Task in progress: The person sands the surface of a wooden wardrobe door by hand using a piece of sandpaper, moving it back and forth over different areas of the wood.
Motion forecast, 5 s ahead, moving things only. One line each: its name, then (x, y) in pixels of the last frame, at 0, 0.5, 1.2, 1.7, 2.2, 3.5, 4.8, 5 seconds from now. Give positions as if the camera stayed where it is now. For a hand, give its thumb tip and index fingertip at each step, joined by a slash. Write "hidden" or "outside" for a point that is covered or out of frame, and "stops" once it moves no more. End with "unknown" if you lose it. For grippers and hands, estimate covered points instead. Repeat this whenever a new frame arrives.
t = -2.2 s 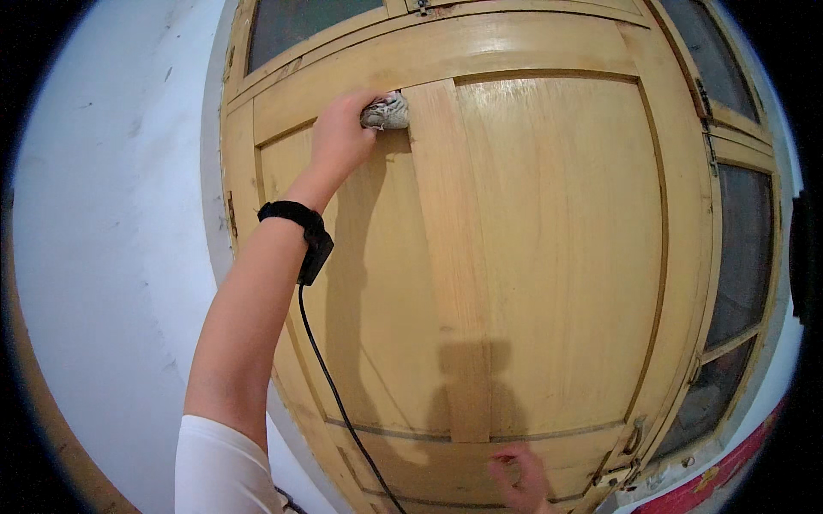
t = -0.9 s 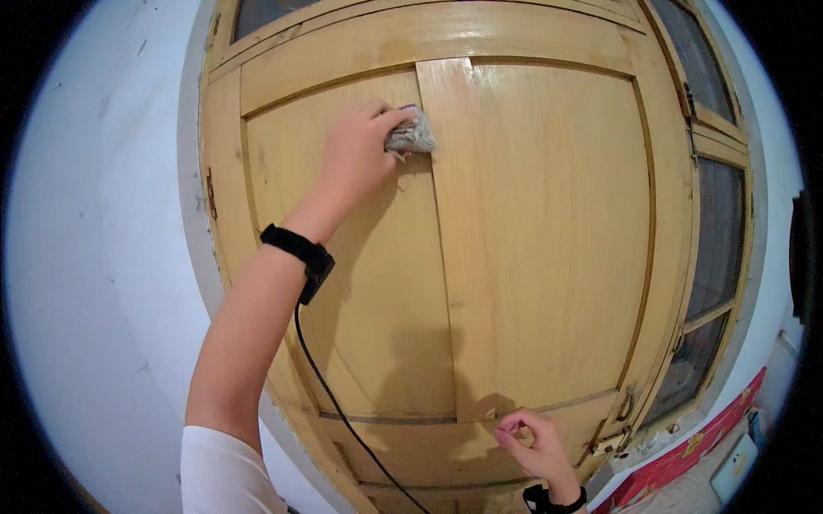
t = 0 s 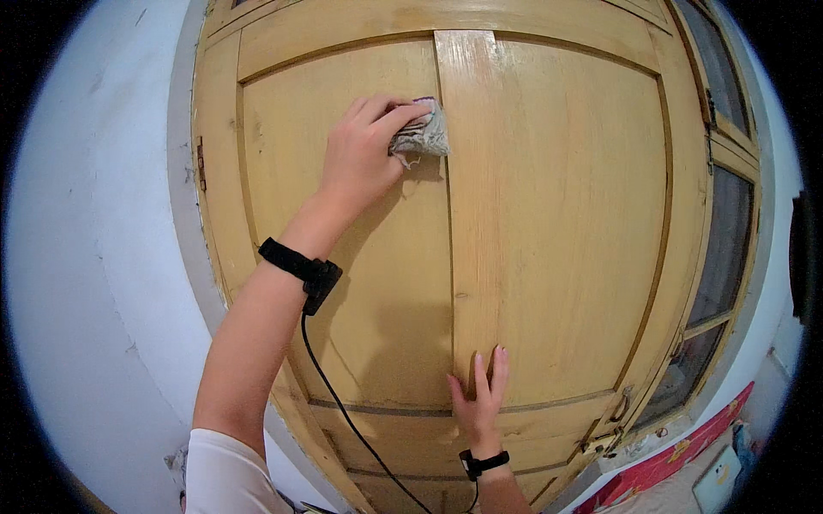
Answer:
folded grey sanding cloth with purple stripe: (418, 128) (422, 101) (428, 113) (419, 149) (421, 197) (421, 270) (427, 215) (429, 253)
left hand: (393, 147)/(427, 109) (398, 119)/(426, 82) (403, 137)/(427, 101) (399, 172)/(425, 135) (402, 221)/(432, 185) (405, 283)/(434, 257) (403, 234)/(432, 201) (407, 275)/(436, 243)
right hand: (452, 379)/(475, 355) (452, 380)/(471, 356) (452, 367)/(466, 355) (454, 368)/(463, 360) (454, 369)/(457, 353) (453, 370)/(456, 352) (452, 368)/(479, 343) (454, 369)/(479, 345)

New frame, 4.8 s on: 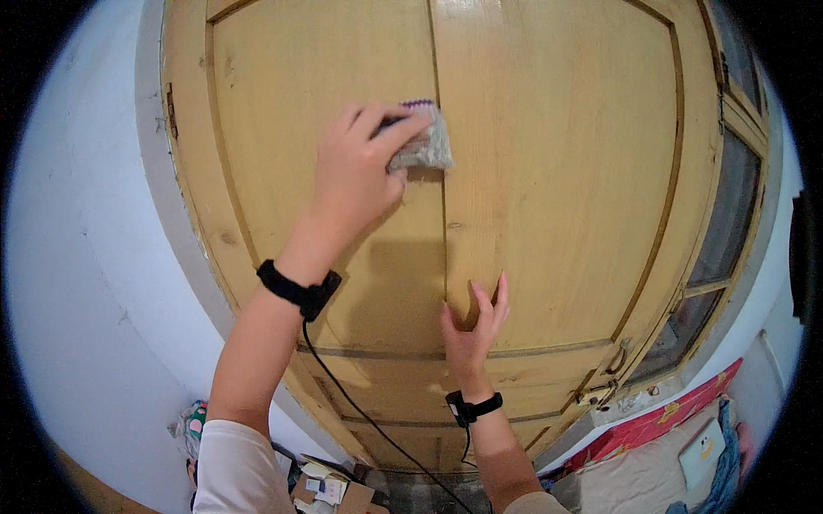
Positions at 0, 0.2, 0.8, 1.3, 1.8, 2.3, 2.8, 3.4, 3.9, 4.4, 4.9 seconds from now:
folded grey sanding cloth with purple stripe: (417, 137) (419, 179) (420, 176) (416, 243) (417, 252) (417, 308) (418, 313) (426, 362) (415, 197) (381, 18) outside
left hand: (389, 159)/(422, 121) (394, 205)/(427, 168) (392, 199)/(426, 163) (398, 264)/(431, 238) (407, 269)/(433, 245) (415, 326)/(434, 307) (417, 331)/(433, 312) (418, 371)/(433, 359) (398, 226)/(415, 185) (370, 47)/(382, 6) outside

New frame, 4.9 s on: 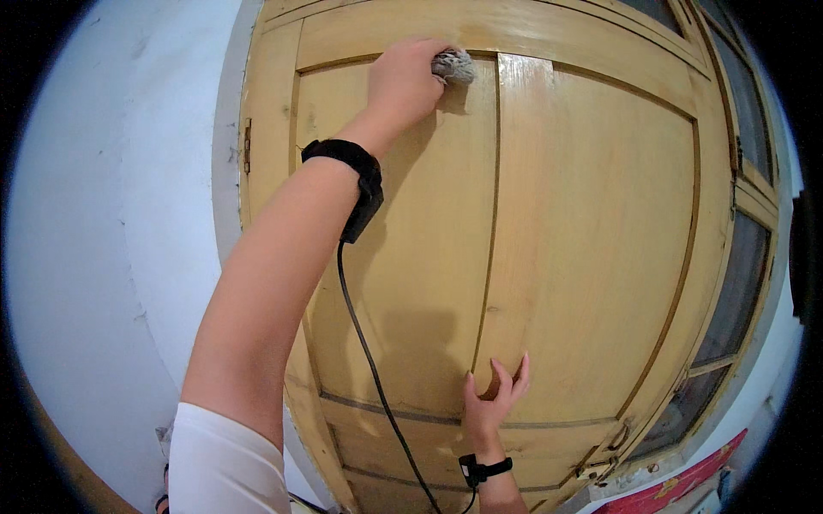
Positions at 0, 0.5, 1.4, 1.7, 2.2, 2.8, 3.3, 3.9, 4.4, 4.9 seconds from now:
folded grey sanding cloth with purple stripe: (451, 66) (456, 109) (458, 144) (457, 99) (458, 181) (450, 132) (450, 211) (449, 152) (446, 231) (451, 184)
left hand: (432, 74)/(451, 52) (432, 116)/(463, 93) (436, 158)/(467, 129) (433, 113)/(462, 84) (433, 190)/(466, 168) (428, 146)/(458, 119) (429, 221)/(458, 201) (428, 172)/(455, 141) (428, 240)/(455, 222) (429, 200)/(456, 175)
right hand: (471, 377)/(494, 361) (471, 377)/(494, 364) (477, 377)/(494, 369) (473, 377)/(492, 371) (479, 377)/(493, 375) (477, 376)/(490, 378) stops

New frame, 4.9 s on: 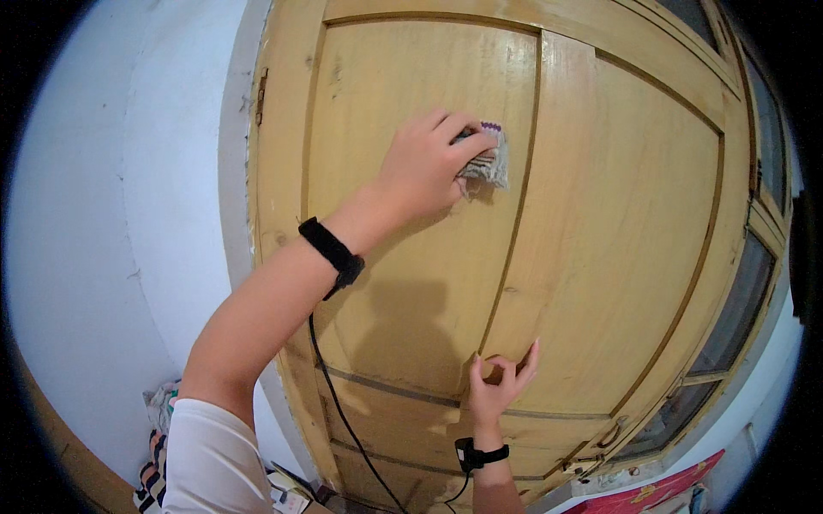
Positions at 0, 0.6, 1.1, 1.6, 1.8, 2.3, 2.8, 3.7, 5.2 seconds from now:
folded grey sanding cloth with purple stripe: (481, 154) (465, 231) (474, 185) (465, 250) (462, 272) (468, 239) (453, 318) (441, 352) (453, 244)
left hand: (456, 168)/(488, 145) (450, 242)/(475, 226) (446, 203)/(484, 178) (450, 262)/(477, 247) (448, 277)/(476, 268) (448, 252)/(476, 233) (438, 328)/(456, 318) (419, 366)/(453, 353) (434, 265)/(461, 236)

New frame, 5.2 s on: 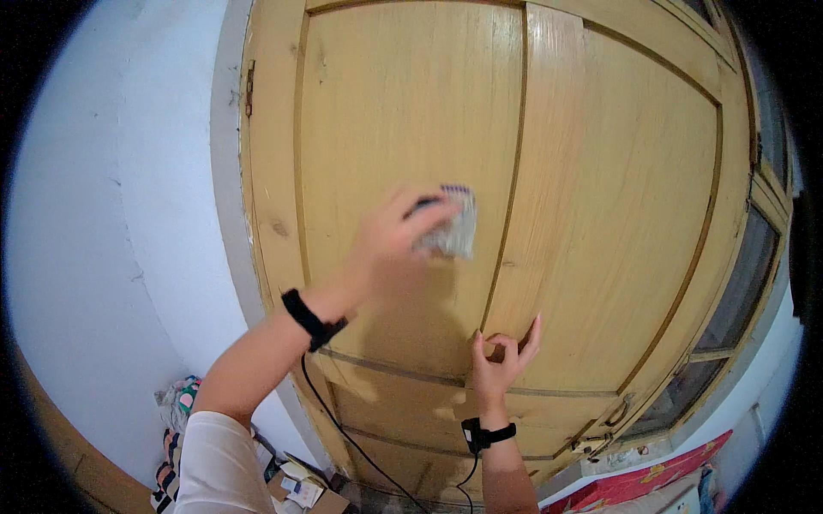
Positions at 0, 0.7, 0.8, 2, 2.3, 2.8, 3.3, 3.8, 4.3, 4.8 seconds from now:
folded grey sanding cloth with purple stripe: (445, 221) (446, 13) (445, 13) (452, 28) (450, 75) (451, 73) (451, 112) (452, 114) (451, 150) (445, 136)
left hand: (428, 243)/(452, 213) (421, 17)/outside (420, 17)/outside (425, 40)/(458, 14) (425, 90)/(460, 64) (425, 91)/(462, 62) (423, 122)/(459, 99) (421, 132)/(463, 103) (423, 160)/(459, 140) (416, 150)/(455, 122)

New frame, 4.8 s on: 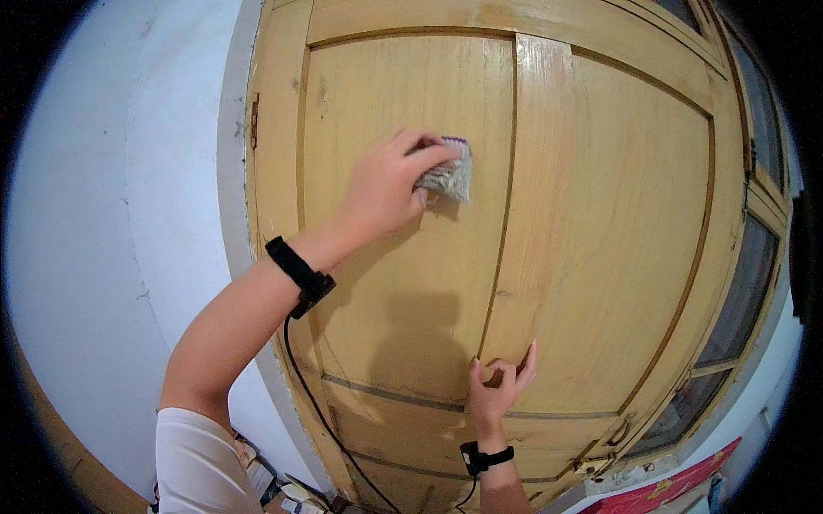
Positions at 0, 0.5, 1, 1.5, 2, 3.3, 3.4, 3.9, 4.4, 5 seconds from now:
folded grey sanding cloth with purple stripe: (444, 170) (442, 178) (441, 240) (438, 204) (442, 295) (442, 322) (442, 302) (437, 301) (437, 353) (434, 317)
left hand: (416, 184)/(452, 156) (419, 192)/(449, 168) (414, 248)/(450, 229) (412, 218)/(446, 194) (430, 303)/(447, 294) (422, 328)/(447, 313) (424, 314)/(448, 297) (412, 321)/(442, 297) (414, 364)/(444, 347) (420, 329)/(439, 310)

